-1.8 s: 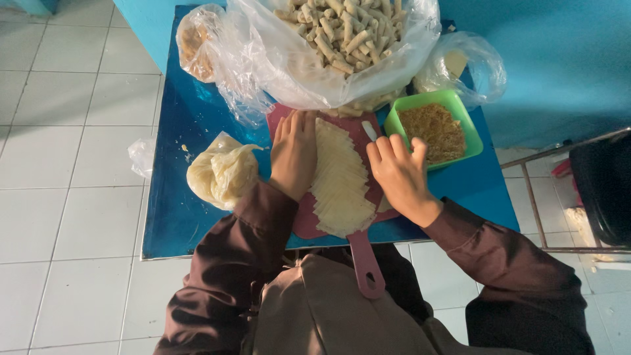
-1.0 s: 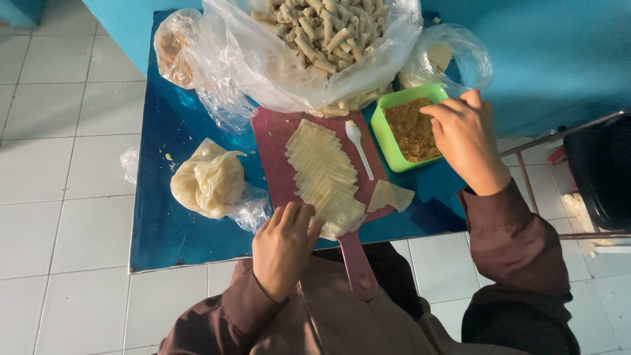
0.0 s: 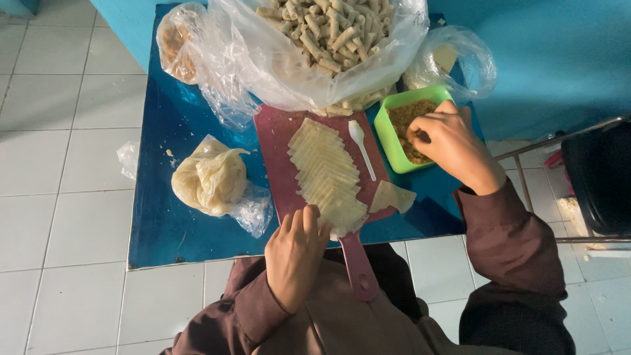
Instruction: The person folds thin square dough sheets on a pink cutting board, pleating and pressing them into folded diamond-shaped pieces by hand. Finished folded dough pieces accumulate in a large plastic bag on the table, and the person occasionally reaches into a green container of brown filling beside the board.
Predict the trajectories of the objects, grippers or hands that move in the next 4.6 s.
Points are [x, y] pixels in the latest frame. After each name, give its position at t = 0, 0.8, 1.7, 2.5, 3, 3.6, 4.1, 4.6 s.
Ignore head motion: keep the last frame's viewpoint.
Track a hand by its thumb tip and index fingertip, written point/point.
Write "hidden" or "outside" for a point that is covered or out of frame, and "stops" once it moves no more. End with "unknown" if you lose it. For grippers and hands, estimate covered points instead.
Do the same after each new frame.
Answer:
thin pale dough sheet: [343, 217] [331, 223] [330, 221] [334, 217] [339, 210] [333, 210] stops
left hand: [326, 225]/[314, 217] [316, 216]/[308, 206] [319, 210]/[310, 196] [326, 209]/[320, 194] [321, 232]/[337, 202] [320, 233]/[335, 210] [317, 232]/[331, 213] [326, 207]/[322, 201]
right hand: [412, 142]/[415, 138] [331, 222]/[331, 212] [331, 217]/[324, 205] [339, 210]/[341, 200] [355, 206]/[359, 197] [343, 210]/[342, 200] [341, 215]/[334, 206] [339, 212]/[336, 202]

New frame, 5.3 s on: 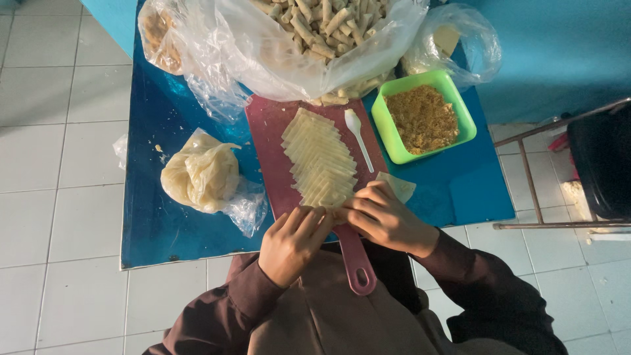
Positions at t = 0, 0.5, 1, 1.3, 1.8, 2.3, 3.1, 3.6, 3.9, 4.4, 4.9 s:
thin pale dough sheet: [334, 213] [332, 214] [331, 213] [328, 214] [327, 207] [324, 205] [310, 194] [290, 204] [293, 196] hidden hidden
left hand: [318, 234]/[330, 212] [323, 215]/[319, 206] [318, 225]/[321, 201] [312, 226]/[320, 200] [318, 213]/[317, 199] [315, 214]/[315, 198] [295, 213]/[276, 174] [278, 219]/[259, 187] [270, 218]/[256, 194] [283, 230]/[269, 215] [284, 245]/[268, 235]
right hand: [349, 224]/[344, 215] [340, 216]/[341, 204] [341, 215]/[337, 205] [340, 219]/[336, 207] [334, 210]/[335, 201] [334, 211]/[330, 201] [314, 197]/[314, 190] [299, 208]/[296, 201] [300, 201]/[294, 187] [380, 126]/[379, 115] [379, 149]/[379, 139]

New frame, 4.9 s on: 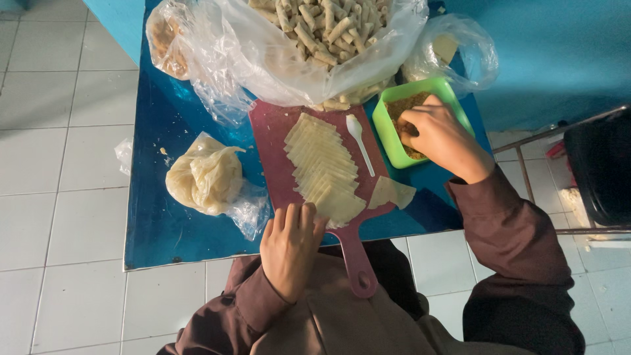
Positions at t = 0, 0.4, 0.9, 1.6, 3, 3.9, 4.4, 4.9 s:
thin pale dough sheet: [342, 209] [342, 209] [342, 209] [320, 195] [322, 187] [324, 182] [324, 186] [329, 183]
left hand: [322, 221]/[309, 211] [303, 212]/[294, 207] [294, 210]/[285, 203] [309, 195]/[304, 192] [311, 216]/[321, 189] [319, 194]/[314, 188] [316, 195]/[316, 185] [321, 204]/[323, 185]
right hand: [403, 136]/[403, 127] [390, 126]/[392, 119] [313, 205]/[309, 194] [323, 202]/[327, 191] [333, 196]/[336, 189] [334, 212]/[329, 189] [333, 193]/[334, 182] [338, 201]/[341, 190]

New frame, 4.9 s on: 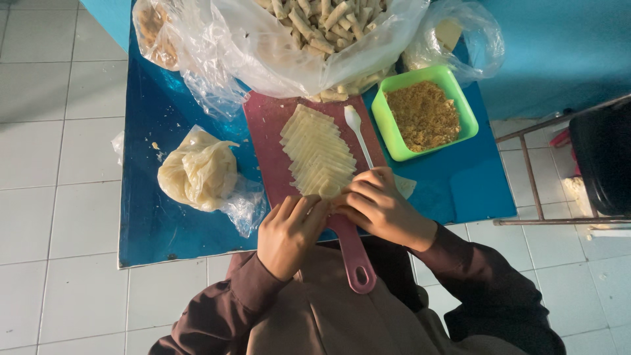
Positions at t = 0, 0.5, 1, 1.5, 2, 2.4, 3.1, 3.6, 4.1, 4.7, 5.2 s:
thin pale dough sheet: [332, 198] [338, 198] [332, 193] [325, 187] [329, 175] [330, 156] hidden hidden hidden hidden hidden
left hand: [323, 219]/[326, 200] [329, 206]/[331, 190] [319, 208]/[323, 187] [316, 199]/[316, 167] [322, 201]/[319, 166] [304, 217]/[287, 192] [301, 217]/[285, 201] [289, 217]/[274, 209] [290, 205]/[283, 204] [294, 199]/[287, 190] [295, 198]/[288, 190]
right hand: [342, 214]/[345, 203] [351, 201]/[348, 190] [342, 201]/[339, 190] [341, 196]/[329, 183] [343, 183]/[341, 176] [339, 161]/[330, 150] [404, 137]/[404, 130] [389, 126]/[389, 119] [307, 209]/[311, 196] [322, 201]/[313, 189] [327, 203]/[317, 192]

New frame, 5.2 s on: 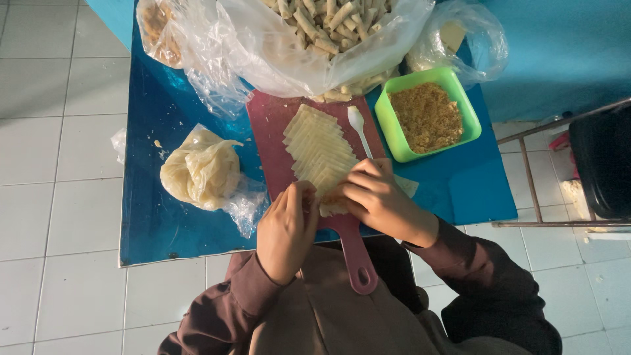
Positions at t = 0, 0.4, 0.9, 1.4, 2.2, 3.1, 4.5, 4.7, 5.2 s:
thin pale dough sheet: [330, 201] [333, 200] [347, 199] [341, 200] [342, 200] [345, 199] [346, 202] [348, 201] [345, 192]
left hand: [315, 199]/[308, 191] [320, 200]/[313, 189] [331, 212]/[333, 200] [322, 233]/[338, 202] [334, 226]/[337, 210] [328, 227]/[343, 199] [329, 219]/[336, 195] [328, 221]/[339, 194] [324, 217]/[335, 183]
right hand: [345, 205]/[335, 194] [340, 203]/[345, 193] [365, 199]/[373, 189] [355, 204]/[353, 195] [357, 227]/[348, 209] [358, 217]/[350, 205] [357, 208]/[358, 200] [359, 208]/[360, 200] [361, 201]/[352, 191]

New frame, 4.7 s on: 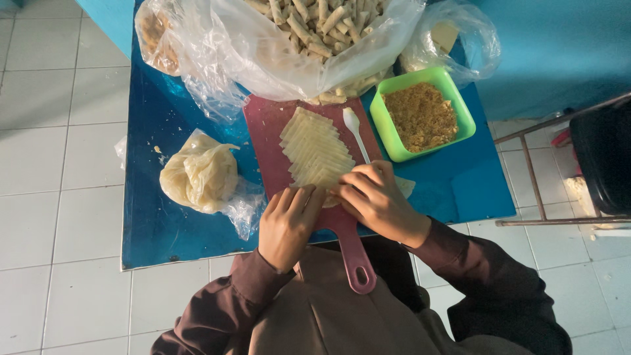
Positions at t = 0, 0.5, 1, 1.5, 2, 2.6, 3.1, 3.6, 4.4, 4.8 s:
thin pale dough sheet: [330, 193] [327, 184] [326, 180] [326, 175] [350, 128] hidden hidden hidden hidden hidden
left hand: [312, 211]/[320, 186] [308, 208]/[316, 176] [313, 203]/[314, 177] [316, 199]/[308, 161] [319, 195]/[310, 174] [317, 199]/[305, 190] stops
right hand: [340, 200]/[340, 191] [342, 192]/[333, 183] [343, 194]/[336, 182] [337, 183]/[333, 173] [364, 134]/[356, 122] [420, 145]/[419, 133] [417, 135]/[413, 125] [409, 125]/[412, 120] [406, 106]/[415, 109] [408, 109]/[408, 107]

